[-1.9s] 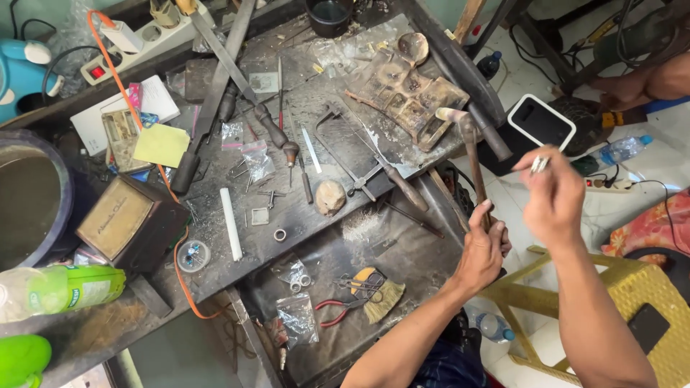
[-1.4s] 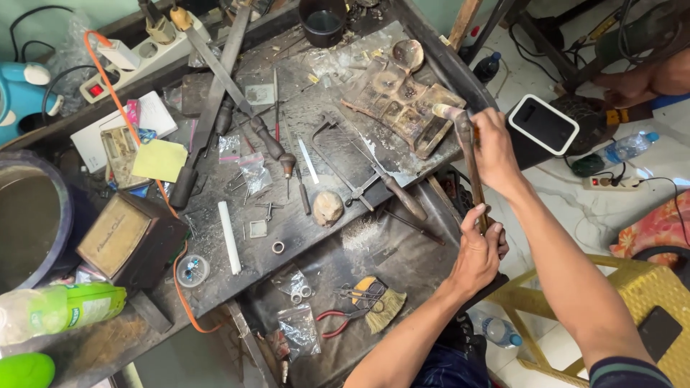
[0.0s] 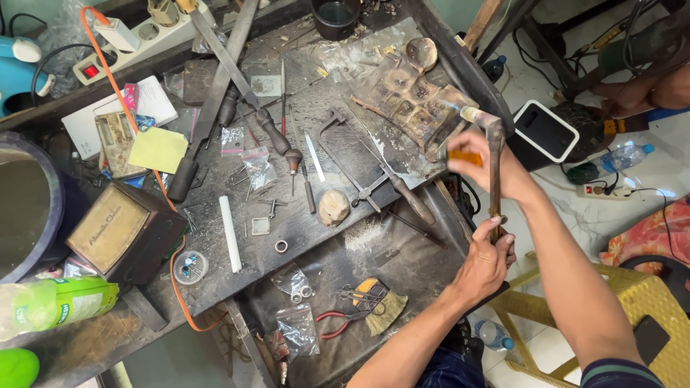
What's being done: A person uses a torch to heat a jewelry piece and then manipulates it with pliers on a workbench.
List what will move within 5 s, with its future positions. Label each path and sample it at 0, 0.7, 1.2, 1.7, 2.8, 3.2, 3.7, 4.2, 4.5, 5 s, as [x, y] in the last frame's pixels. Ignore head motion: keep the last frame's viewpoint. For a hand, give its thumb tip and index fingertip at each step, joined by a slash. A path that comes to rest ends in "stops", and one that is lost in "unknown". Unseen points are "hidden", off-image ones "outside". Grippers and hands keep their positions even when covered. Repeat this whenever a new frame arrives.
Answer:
brass gas torch: [495, 181] [497, 185] [493, 171] [469, 141] [463, 148] [461, 146] [472, 138] [463, 137] [470, 134] [470, 135]
orange lighter: [466, 157] [413, 283] stops
left hand: [509, 237]/[502, 220] [511, 238]/[497, 214] [505, 235]/[481, 201] [490, 283]/[477, 239] [399, 276]/[393, 272] [450, 368]/[445, 310] [424, 350]/[455, 315] [428, 345]/[454, 315] [451, 336]/[460, 299] [349, 209]/[345, 192]
right hand: [447, 164]/[447, 147] [463, 192]/[448, 192] [487, 221]/[491, 225] [480, 184]/[500, 157] [476, 179]/[478, 169] [477, 180]/[479, 170] [489, 172]/[490, 162] [480, 170]/[481, 160] [488, 168]/[489, 157] [491, 170]/[489, 161]

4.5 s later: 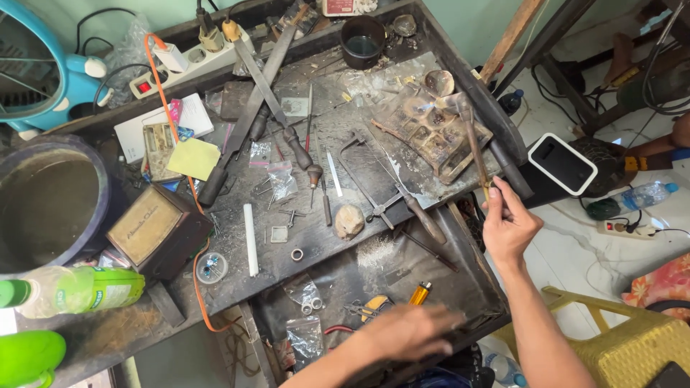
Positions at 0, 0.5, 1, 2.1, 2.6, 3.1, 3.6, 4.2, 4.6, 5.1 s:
left hand: [453, 351]/[464, 316] [360, 220]/[357, 204] [359, 222]/[358, 207] stops
right hand: [494, 190]/[495, 180] [497, 192]/[496, 184] [497, 194]/[496, 185] [498, 192]/[497, 183] [501, 193]/[500, 184] [503, 192]/[502, 183] [504, 192]/[502, 183] [507, 194]/[507, 185] [510, 186]/[509, 177] [503, 186]/[502, 176]

